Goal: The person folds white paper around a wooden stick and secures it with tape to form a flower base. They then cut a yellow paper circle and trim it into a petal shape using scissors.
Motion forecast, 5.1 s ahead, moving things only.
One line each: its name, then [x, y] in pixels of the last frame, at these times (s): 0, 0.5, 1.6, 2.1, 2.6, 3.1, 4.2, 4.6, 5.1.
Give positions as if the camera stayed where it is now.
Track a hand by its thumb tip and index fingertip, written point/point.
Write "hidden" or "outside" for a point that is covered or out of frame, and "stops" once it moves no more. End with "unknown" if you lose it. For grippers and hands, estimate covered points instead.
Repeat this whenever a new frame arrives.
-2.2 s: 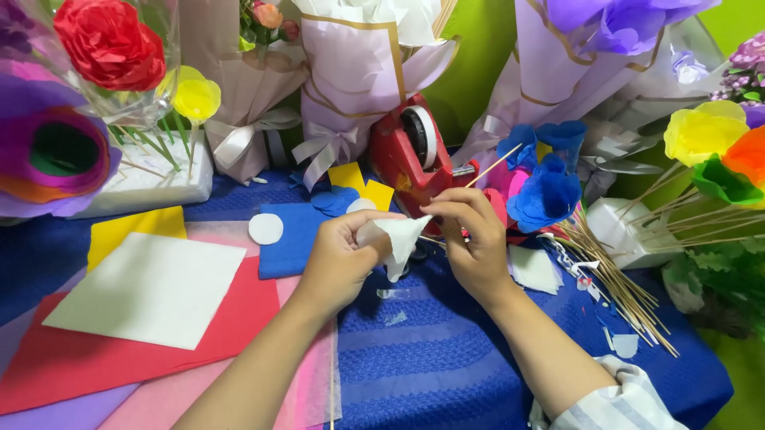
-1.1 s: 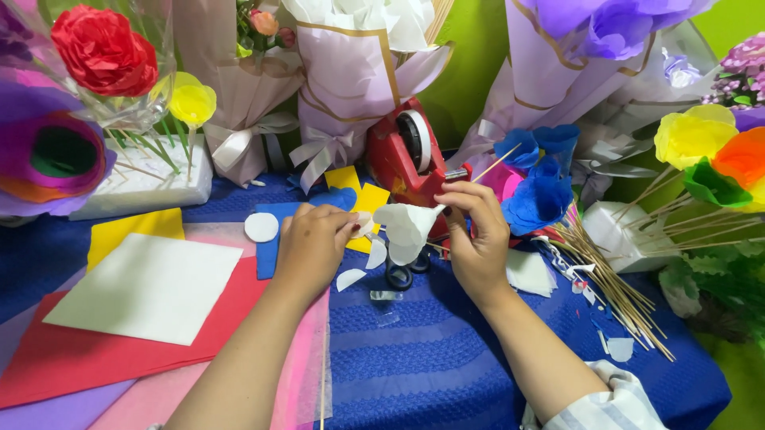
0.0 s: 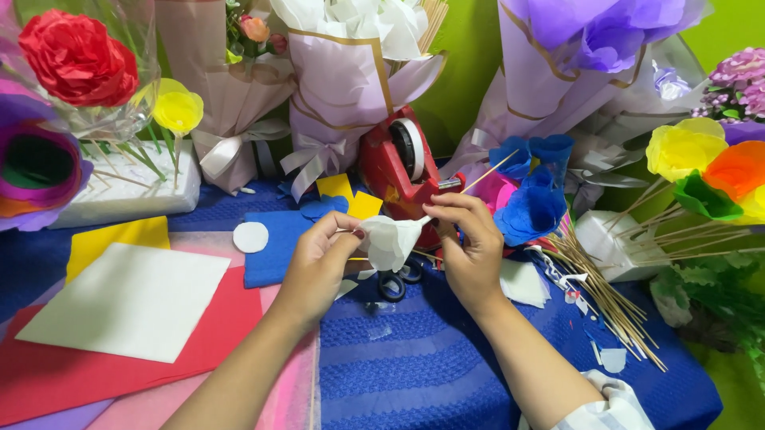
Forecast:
white paper flower on a wooden stick: [396, 240] [394, 241] [395, 240] [354, 216] [354, 215] [357, 217] [401, 259] [404, 257] [405, 266]
piece of clear tape: hidden hidden hidden hidden [442, 170] [445, 202] [448, 214] [417, 248] [399, 256]
left hand: [361, 235]/[371, 229] [365, 236]/[381, 224] [386, 237]/[384, 231] [335, 214]/[333, 201] [336, 215]/[334, 196] [339, 219]/[337, 198] [392, 261]/[388, 267] [394, 264]/[387, 273] [396, 273]/[380, 287]
right hand: [437, 212]/[427, 208] [435, 212]/[424, 207] [431, 211]/[419, 207] [469, 190]/[478, 167] [446, 156]/[463, 129] [446, 197]/[467, 183] [455, 203]/[454, 217] [426, 244]/[414, 243] [407, 250]/[395, 256]

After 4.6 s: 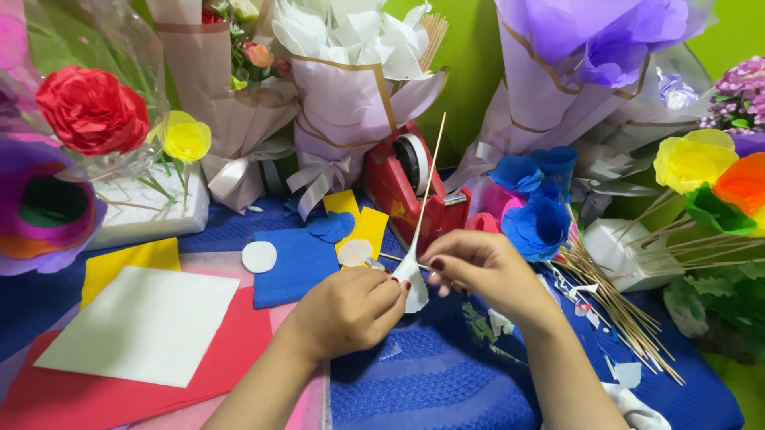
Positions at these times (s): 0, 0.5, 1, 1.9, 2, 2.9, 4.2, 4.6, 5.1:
white paper flower on a wooden stick: [411, 278] [413, 287] [408, 280] [415, 279] [412, 281] [400, 270] [471, 276] [451, 251] [443, 256]
round white paper petal: [355, 253] [355, 253] [355, 253] [355, 253] [355, 253] [355, 253] [355, 253] [365, 253] [371, 244]
piece of clear tape: [424, 266] [407, 276] [407, 280] hidden hidden hidden hidden hidden hidden
left hand: [402, 286]/[395, 295] [404, 295]/[388, 309] [407, 302]/[396, 309] [402, 277]/[410, 268] [402, 278]/[407, 275] [384, 256]/[398, 243] [275, 231]/[290, 215] [360, 264]/[361, 252] [358, 245]/[366, 234]
right hand: [433, 263]/[421, 261] [414, 270]/[403, 276] [410, 275]/[391, 249] [428, 235]/[413, 222] [429, 234]/[413, 224] [432, 229]/[416, 219] [486, 243]/[472, 227] [456, 221]/[466, 205] [440, 225]/[435, 207]

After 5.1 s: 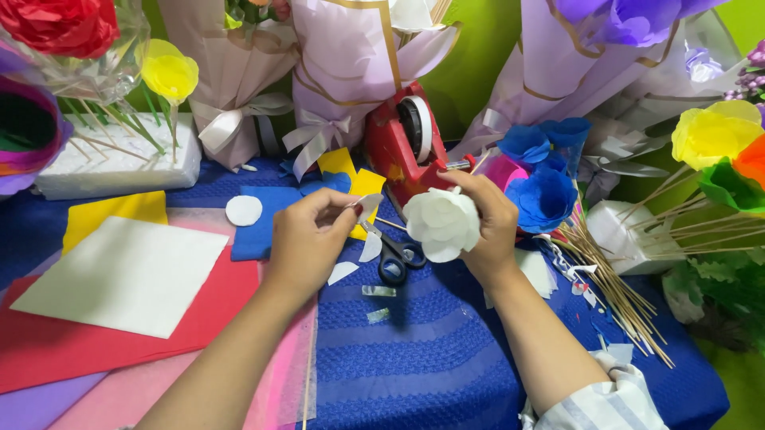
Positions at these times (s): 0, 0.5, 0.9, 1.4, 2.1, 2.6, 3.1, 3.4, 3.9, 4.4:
white paper flower on a wooden stick: [442, 223] [406, 219] [399, 220] [400, 228] [377, 201] [374, 203] [380, 209] [384, 213] [411, 239] [410, 237]
round white paper petal: [368, 205] [384, 210] [376, 213] [376, 219] hidden hidden hidden hidden hidden hidden
piece of clear tape: hidden hidden hidden hidden hidden [454, 175] [454, 173] [452, 174] [451, 205] [415, 243]
left hand: [355, 209]/[364, 198] [379, 206]/[392, 198] [362, 199]/[380, 194] [391, 214]/[385, 202] [346, 200]/[349, 191] [342, 199]/[350, 188] [353, 203]/[359, 195] [362, 208]/[368, 208] [396, 237]/[400, 246] [401, 246]/[401, 261]
right hand: [441, 191]/[438, 172] [447, 185]/[428, 181] [444, 187]/[426, 185] [439, 186]/[423, 175] [496, 146]/[486, 129] [453, 183]/[483, 161] [454, 177]/[475, 170] [450, 178]/[473, 170] [462, 206]/[487, 170] [421, 245]/[427, 177]

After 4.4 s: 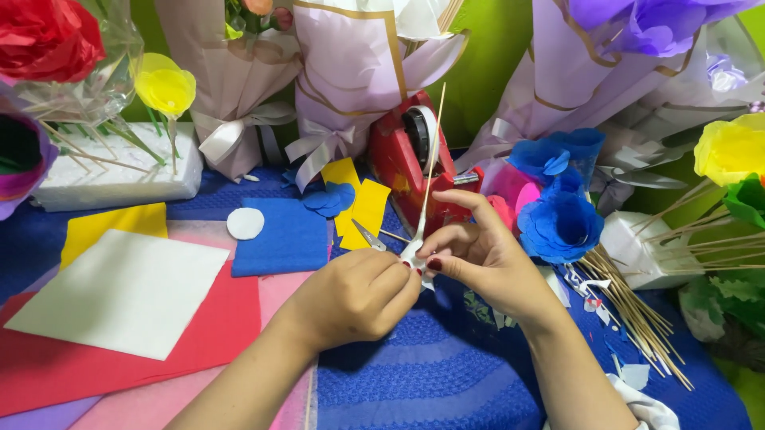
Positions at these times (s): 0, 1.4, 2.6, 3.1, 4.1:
white paper flower on a wooden stick: [416, 254] [419, 259] [425, 266] [433, 269] [434, 283]
left hand: [407, 265]/[406, 281] [418, 282]/[411, 295] [426, 284]/[411, 299] [428, 286]/[439, 284] [423, 274]/[435, 268]
right hand: [427, 262]/[433, 192] [416, 262]/[438, 230] [451, 230]/[449, 258] [439, 224]/[419, 228] [440, 228]/[427, 236]

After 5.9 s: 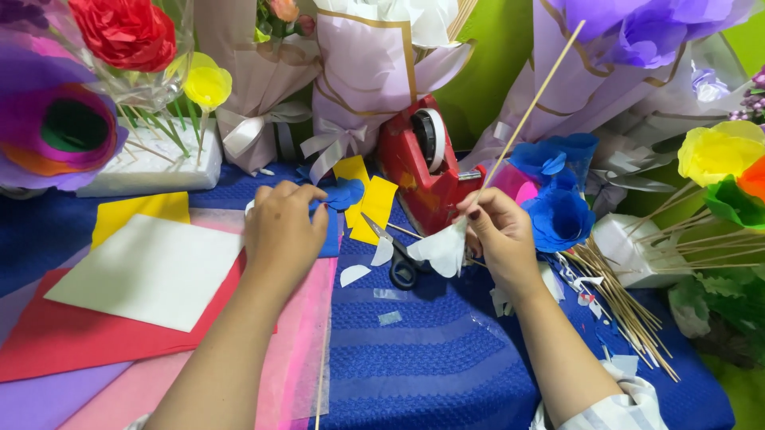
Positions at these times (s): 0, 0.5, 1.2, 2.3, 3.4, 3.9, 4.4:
white paper flower on a wooden stick: [442, 248] [452, 306] [456, 263] [431, 251] [408, 247] [383, 222] [378, 220]
round white paper petal: [250, 209] [267, 211] [287, 206] [399, 242] [394, 244] hidden hidden
left hand: [317, 210]/[321, 199] [267, 229]/[260, 215] [282, 206]/[279, 212] [394, 259]/[429, 229] [403, 228]/[414, 220] [369, 199]/[382, 190] [370, 198]/[381, 187]
right hand: [470, 204]/[462, 206] [469, 270]/[464, 280] [467, 208]/[463, 222] [467, 210]/[466, 213] [447, 214]/[450, 211] [481, 185]/[491, 163] [475, 135]/[490, 122]

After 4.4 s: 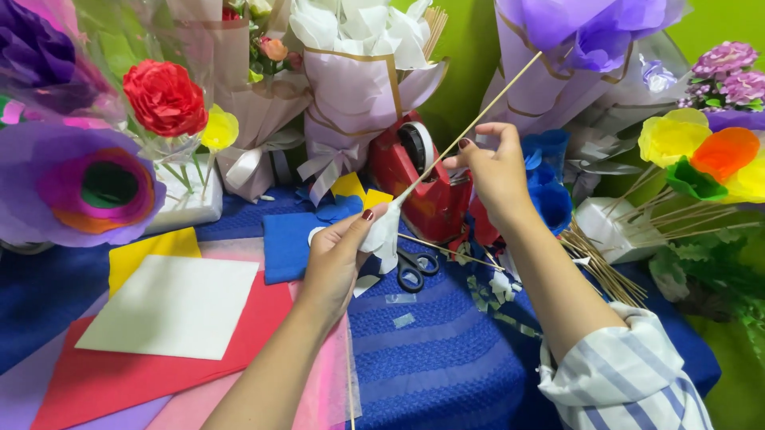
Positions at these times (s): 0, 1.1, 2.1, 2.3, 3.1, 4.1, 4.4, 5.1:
piece of clear tape: [452, 158] [429, 223] [395, 241] [393, 242] [391, 238] hidden hidden hidden
left hand: [376, 213]/[383, 201] [370, 211]/[380, 199] [386, 220]/[396, 215] [386, 219]/[397, 215] [395, 229]/[405, 218] [391, 239]/[393, 205] [402, 246]/[399, 202] [394, 227]/[371, 184]
right hand: [462, 144]/[475, 131] [442, 226]/[433, 214] [409, 250]/[397, 238] [409, 249]/[398, 236] [409, 251]/[396, 236] [426, 215]/[447, 208] [442, 197]/[443, 196] [442, 200]/[448, 202]

